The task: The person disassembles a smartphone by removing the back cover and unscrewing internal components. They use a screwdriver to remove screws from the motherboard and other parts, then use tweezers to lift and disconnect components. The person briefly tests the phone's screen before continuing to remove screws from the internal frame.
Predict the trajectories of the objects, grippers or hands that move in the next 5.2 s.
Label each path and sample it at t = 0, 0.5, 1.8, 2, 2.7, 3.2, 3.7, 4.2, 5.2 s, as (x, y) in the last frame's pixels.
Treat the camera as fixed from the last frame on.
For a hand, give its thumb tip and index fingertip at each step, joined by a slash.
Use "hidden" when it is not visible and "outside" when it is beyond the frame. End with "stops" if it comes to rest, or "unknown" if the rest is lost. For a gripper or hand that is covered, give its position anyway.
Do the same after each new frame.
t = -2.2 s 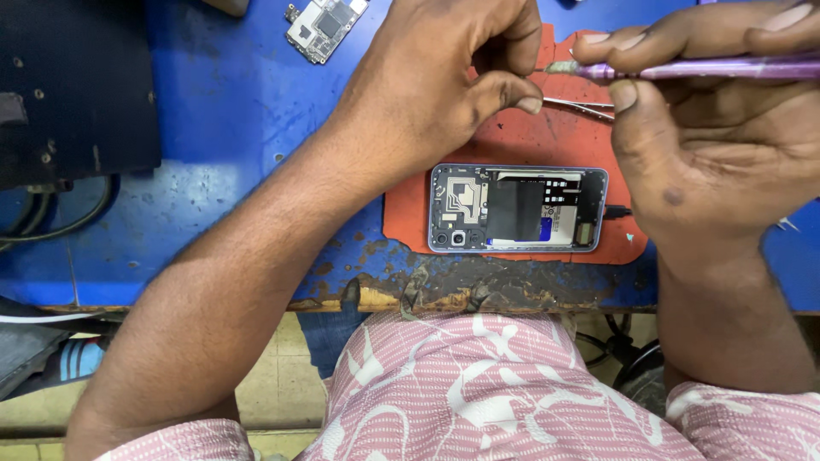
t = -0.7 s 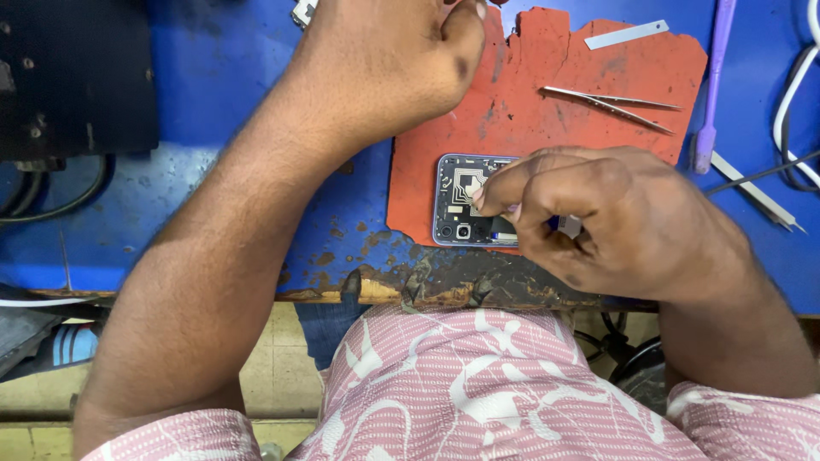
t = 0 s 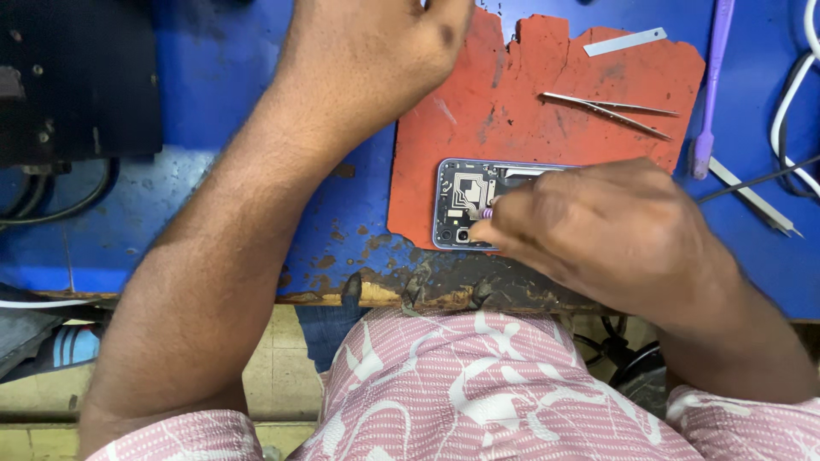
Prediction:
purple precision screwdriver: (492, 213) (484, 213) (545, 24) (553, 2) (663, 7) (676, 13) (516, 188) (494, 201) (458, 204)
left hand: outside/(437, 12) outside/(433, 7) outside/(434, 11) outside/(436, 17) (540, 48)/(525, 21) (535, 47)/(524, 23) outside/(471, 18) outside/(467, 27) (516, 23)/(502, 10)
right hand: (494, 245)/(509, 226) (490, 245)/(502, 224) outside/(592, 12) outside/(595, 16) (645, 19)/outside (643, 48)/(715, 20) (503, 192)/(537, 190) (484, 202)/(510, 194) (478, 235)/(484, 219)

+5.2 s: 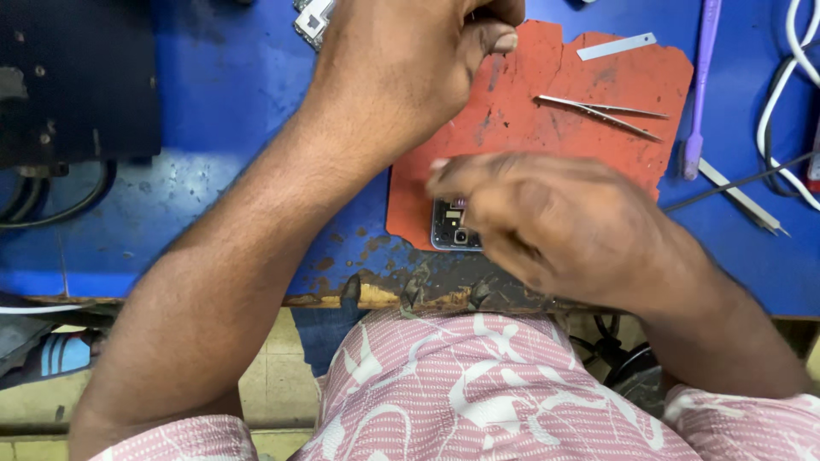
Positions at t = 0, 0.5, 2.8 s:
left hand: (519, 28)/(505, 15) (532, 36)/(512, 19) (490, 11)/(473, 23)
right hand: (481, 236)/(488, 220) (477, 237)/(486, 219) (470, 249)/(506, 244)

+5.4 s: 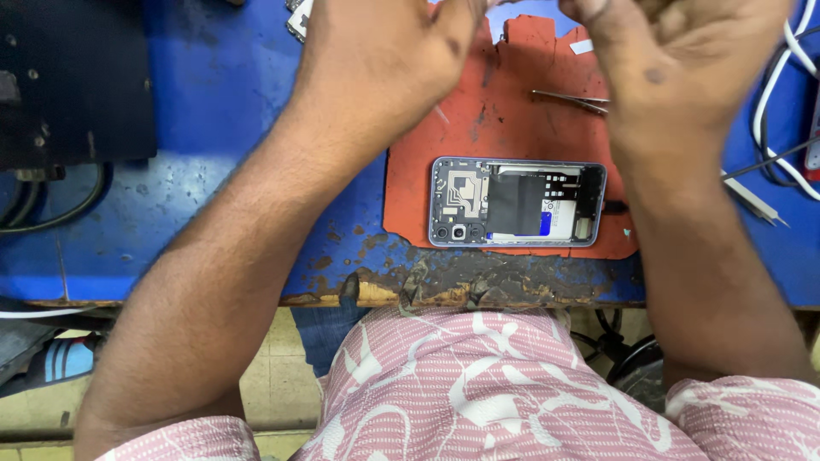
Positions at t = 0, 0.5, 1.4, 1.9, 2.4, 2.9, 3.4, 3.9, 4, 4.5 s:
purple precision screwdriver: hidden (612, 6) (674, 21) (765, 60) (680, 213) (682, 215) (692, 212) (688, 207) (644, 198) (695, 194)
left hand: (492, 8)/(464, 25) (534, 43)/(529, 7) (535, 46)/(523, 31) (519, 50)/(513, 35) (503, 110)/(533, 103) (505, 108)/(532, 107) (565, 183)/(573, 169) (566, 193)/(571, 176) (566, 195)/(571, 178) (565, 201)/(568, 179)
right hand: outside/(601, 0) (654, 8)/(655, 17) (646, 38)/(652, 28) (715, 91)/(738, 69) (657, 211)/(723, 203) (633, 202)/(708, 193) (624, 196)/(700, 186) (627, 193)/(685, 181) (633, 206)/(682, 194) (647, 182)/(722, 166)

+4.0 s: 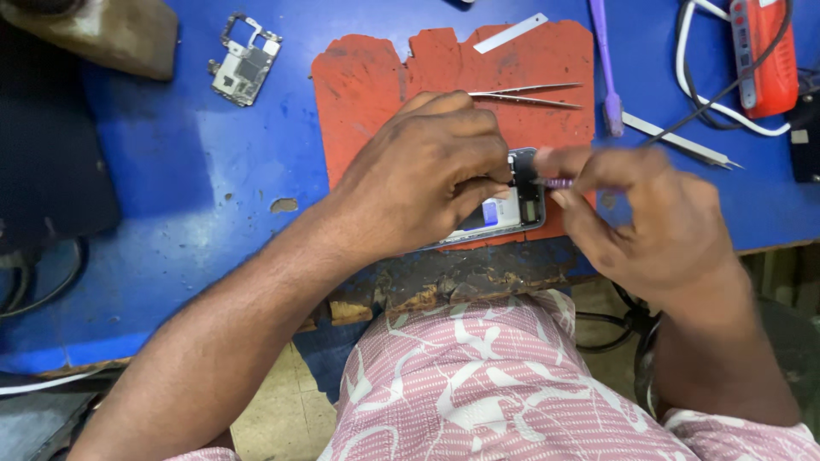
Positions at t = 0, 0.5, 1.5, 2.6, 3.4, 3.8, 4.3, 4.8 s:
purple precision screwdriver: (569, 184) (612, 172) (600, 199) (604, 236) (578, 234) (607, 239) (594, 233) (591, 242)
left hand: (496, 194)/(495, 179) (497, 200)/(490, 181) (501, 231)/(500, 178) (466, 210)/(478, 166) stops
right hand: (563, 193)/(600, 175) (569, 168)/(627, 142) (565, 206)/(638, 179) (565, 239)/(616, 227) (560, 250)/(606, 232) (547, 247)/(616, 218) (580, 227)/(608, 226) (586, 229)/(605, 236)

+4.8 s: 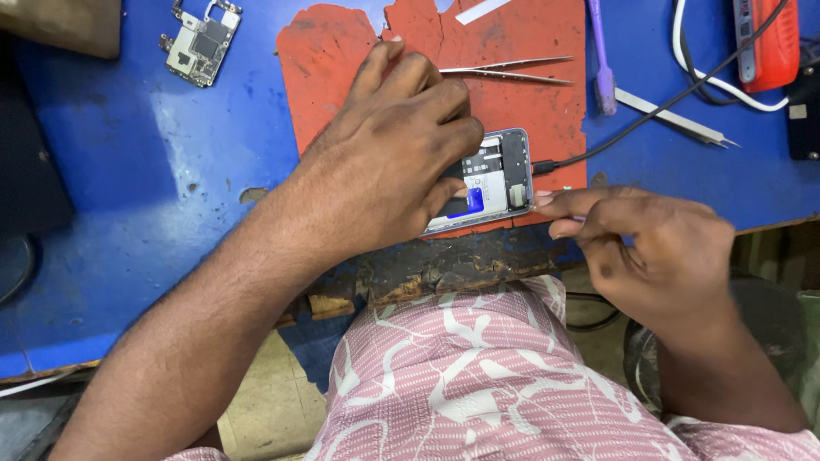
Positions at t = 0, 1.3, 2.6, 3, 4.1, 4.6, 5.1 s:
purple precision screwdriver: (579, 219) outside (575, 56) (619, 65) (599, 119) (597, 114) (594, 107)
left hand: (449, 190)/(463, 147) outside/(286, 20) (457, 96)/(436, 83) (452, 96)/(431, 87) (447, 110)/(447, 100) (463, 142)/(442, 127) (461, 152)/(435, 134)
right hand: (574, 205)/(593, 213) outside (544, 73)/(628, 43) (578, 85)/(667, 51) (549, 123)/(592, 95) (547, 116)/(598, 89) (546, 114)/(591, 81)

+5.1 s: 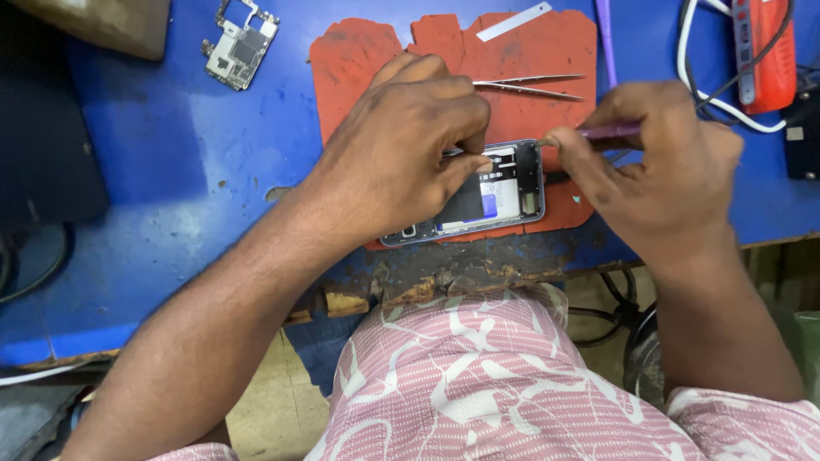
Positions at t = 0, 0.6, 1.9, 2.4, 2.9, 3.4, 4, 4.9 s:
purple precision screwdriver: (609, 132) (609, 132) (604, 185) (592, 197) (564, 202) (562, 194) (557, 193) (546, 199)
left hand: (479, 168)/(456, 150) (490, 165)/(476, 149) (479, 207)/(508, 137) (463, 200)/(487, 142) (428, 75)/(444, 53) (351, 11)/(373, 21) (365, 21)/(381, 25) (364, 15)/(383, 3)
right hand: (562, 136)/(607, 108) (561, 133)/(610, 105) (566, 185)/(621, 177) (555, 194)/(595, 188) (551, 205)/(592, 190) (546, 197)/(586, 183) (548, 195)/(588, 182) (541, 207)/(570, 186)

